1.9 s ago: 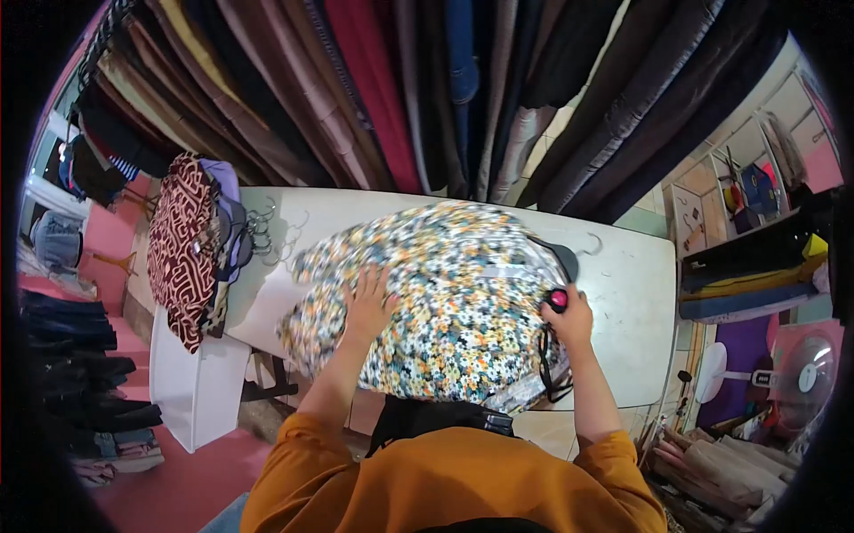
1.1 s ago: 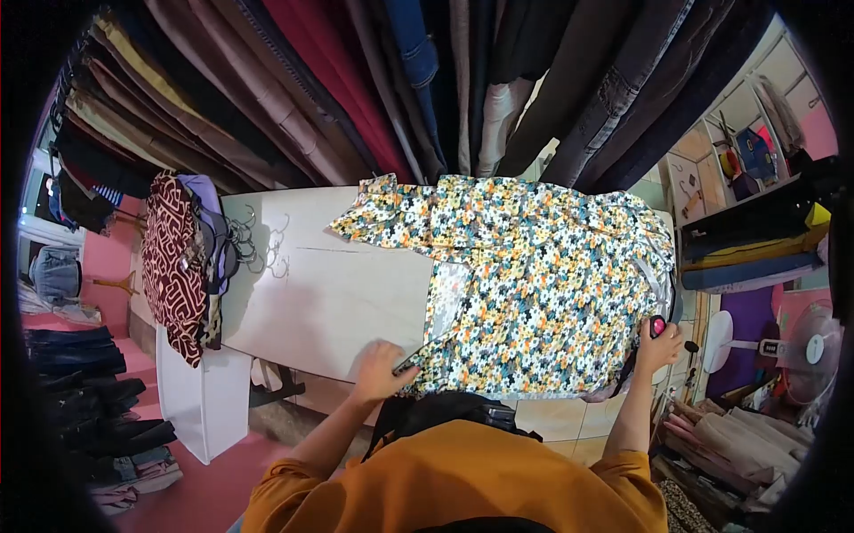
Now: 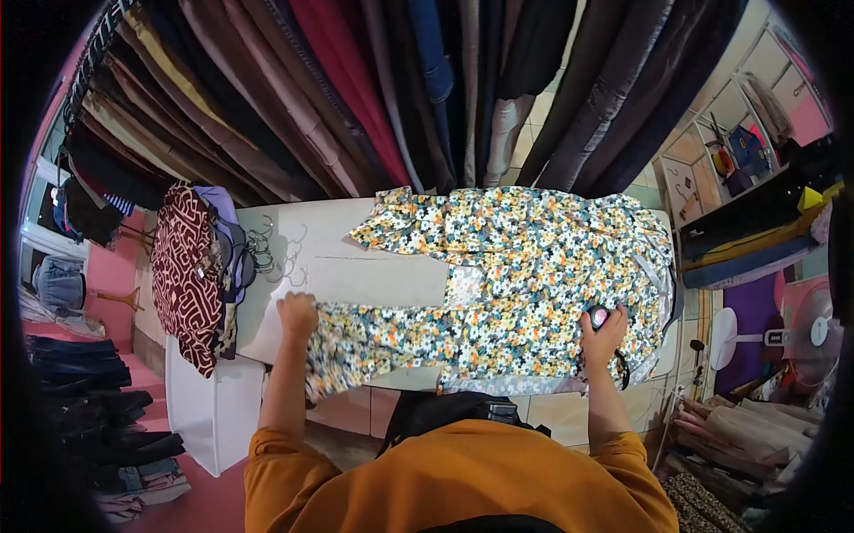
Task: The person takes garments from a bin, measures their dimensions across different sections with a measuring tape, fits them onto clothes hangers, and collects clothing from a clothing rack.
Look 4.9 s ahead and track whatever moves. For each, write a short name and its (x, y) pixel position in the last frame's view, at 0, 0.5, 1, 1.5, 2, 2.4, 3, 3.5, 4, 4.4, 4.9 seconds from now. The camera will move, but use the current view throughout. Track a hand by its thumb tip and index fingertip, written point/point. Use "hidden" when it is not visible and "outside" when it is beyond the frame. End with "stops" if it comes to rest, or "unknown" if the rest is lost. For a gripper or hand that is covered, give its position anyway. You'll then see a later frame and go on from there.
pink and black tape measure: (599, 317) (595, 316) (550, 314) (383, 341) (631, 320) (672, 322) (640, 309) (589, 293) (533, 270) (480, 278) (666, 253)
left hand: (310, 306)/(311, 304) (297, 300)/(280, 289) (316, 352)/(296, 326) (367, 337)/(373, 335) (291, 320)/(287, 323) (287, 312)/(287, 316) (356, 293)/(353, 287) (320, 234)/(325, 237) (414, 257)/(417, 245) (454, 279)/(458, 278) (321, 226)/(320, 225)
right hand: (588, 316)/(612, 312) (586, 315)/(611, 307) (538, 315)/(565, 301) (374, 353)/(387, 341) (627, 319)/(637, 318) (659, 322)/(674, 320) (630, 309)/(633, 300) (580, 292)/(586, 285) (519, 276)/(528, 265) (465, 288)/(481, 270) (649, 256)/(663, 255)

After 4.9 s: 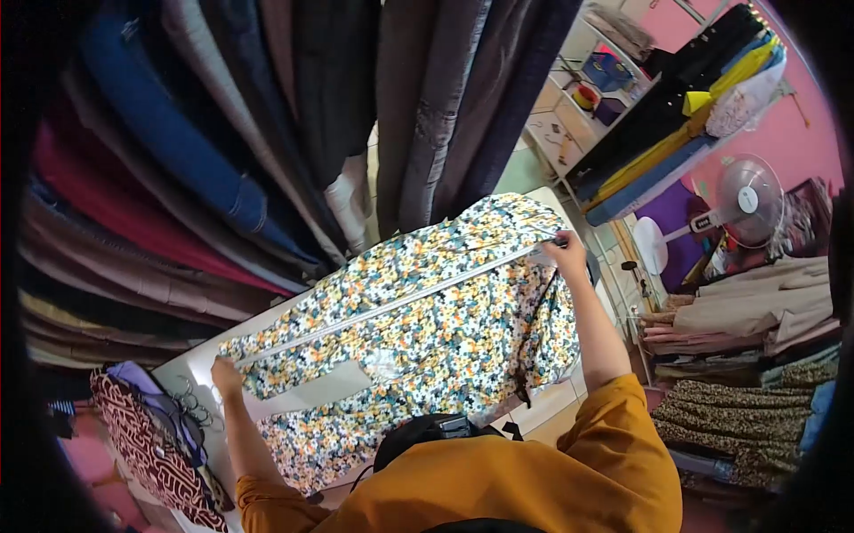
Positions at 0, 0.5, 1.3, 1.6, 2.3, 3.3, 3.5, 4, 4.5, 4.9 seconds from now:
floral garment on black hanger: (427, 333) (427, 333) (427, 333) (427, 333) (427, 333) (446, 385) (404, 439) outside outside outside
pink and black tape measure: (559, 241) (572, 249) (588, 334) (678, 329) (601, 308) hidden hidden (639, 400) stops
left hand: (227, 362)/(226, 361) (223, 362)/(225, 364) (407, 307)/(402, 294) (383, 307)/(381, 305) (370, 325)/(371, 322) (338, 470)/(325, 470) outside unknown
right hand: (543, 246)/(557, 236) (559, 250)/(575, 244) (591, 352)/(603, 326) (680, 334)/(693, 326) (583, 294)/(592, 292) (630, 425)/(649, 408) outside unknown

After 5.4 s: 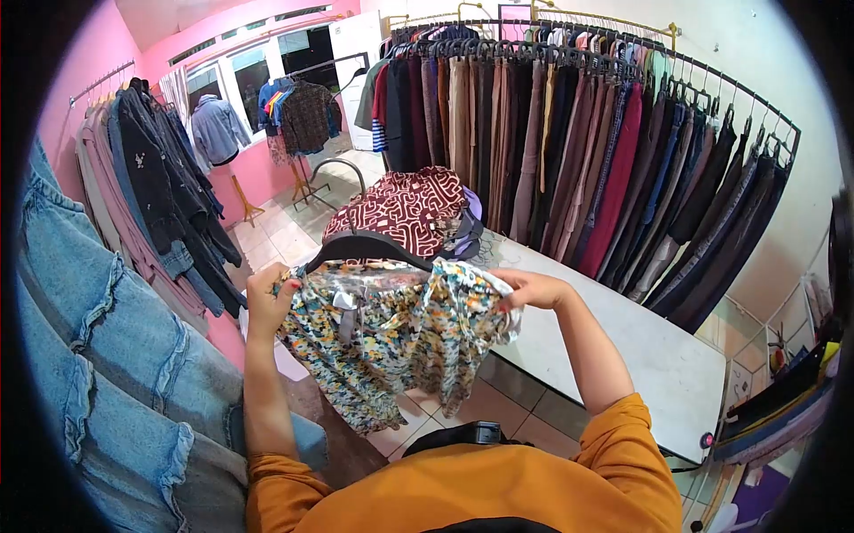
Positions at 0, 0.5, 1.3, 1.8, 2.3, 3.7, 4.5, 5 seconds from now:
floral garment on black hanger: (391, 330) (400, 335) (400, 309) (382, 287) (388, 315) (381, 232) (333, 156) (350, 148)
left hand: (299, 278)/(288, 283) (290, 280)/(281, 287) (319, 281)/(309, 289) (248, 254)/(242, 270) (240, 267)/(238, 284) (470, 322)/(404, 273) (263, 253)/(231, 270) (268, 157)/(252, 148)
right hand: (499, 310)/(473, 289) (505, 285)/(493, 291) (430, 407)/(407, 383) (508, 290)/(509, 290) (561, 292)/(567, 285) (369, 159)/(381, 151) (424, 93)/(412, 96) (417, 170)/(412, 164)

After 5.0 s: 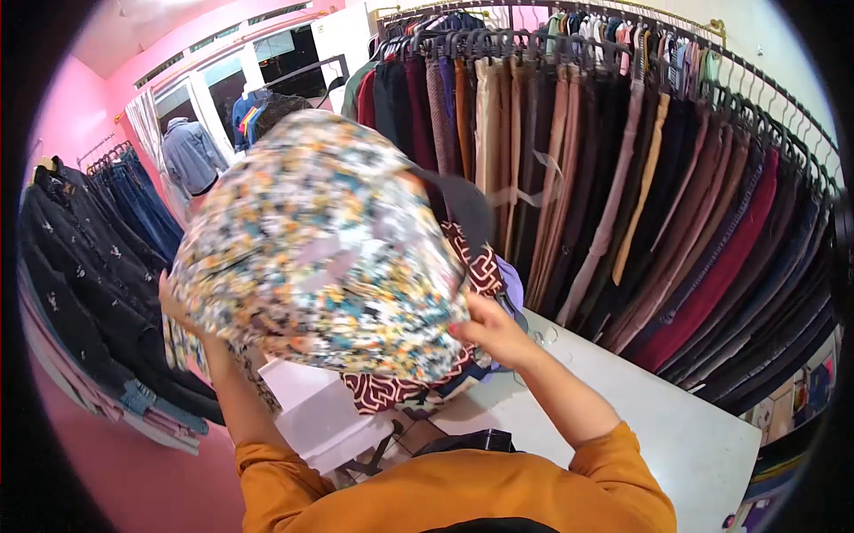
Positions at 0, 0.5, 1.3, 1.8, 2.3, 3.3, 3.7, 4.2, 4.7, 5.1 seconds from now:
floral garment on black hanger: (320, 253) (458, 301) (456, 296) (449, 298) stops
bunch of T-shirts on hangers: (360, 100) (360, 100) (360, 100) (360, 100) (379, 109) (346, 85) (317, 135) (354, 197) (398, 249) (308, 206)
left hand: (193, 280)/(166, 270) (380, 286)/(373, 266) (379, 241)/(373, 247) (373, 90)/(349, 71) (370, 68)/(372, 75) (329, 56)/(313, 54) (278, 143)/(263, 141) (362, 240)/(343, 218) (429, 308)/(420, 275) (312, 257)/(335, 263)
right hand: (450, 326)/(439, 303) (505, 372)/(515, 364) (442, 320)/(453, 304) (446, 318)/(455, 301) (444, 316)/(454, 299) (447, 316)/(459, 303) (443, 315)/(457, 300) (367, 173)/(382, 164) (443, 247)/(474, 240) (283, 242)/(279, 199)

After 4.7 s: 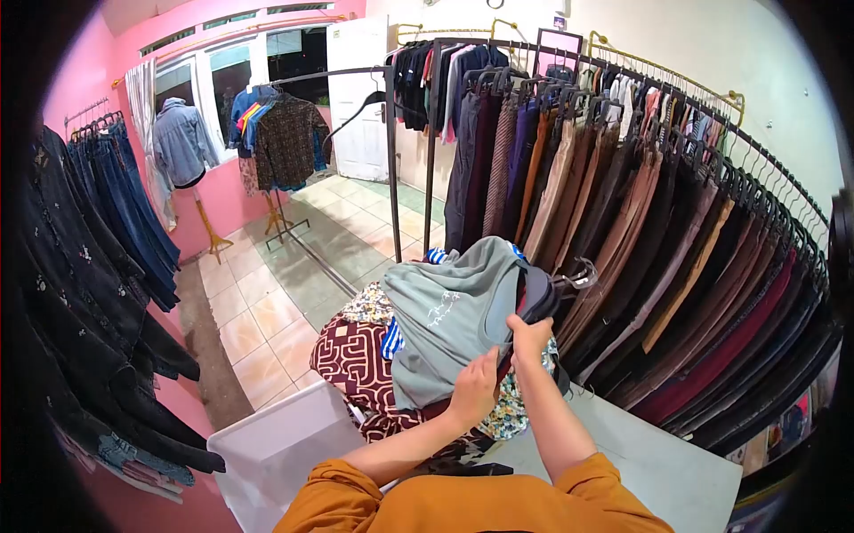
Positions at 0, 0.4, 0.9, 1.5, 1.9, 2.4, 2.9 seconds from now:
bunch of T-shirts on hangers: (460, 313) (363, 255) (323, 308) (431, 432) (316, 443) (254, 468) (304, 465)
left hand: (496, 380)/(493, 347) (352, 310)/(370, 314) unknown
right hand: (511, 316)/(537, 309) (362, 314)/(363, 257) (425, 454)/(404, 381) (736, 440)/(796, 262) (434, 523)/(388, 463) (248, 497)/(212, 448) (275, 464)/(255, 444)

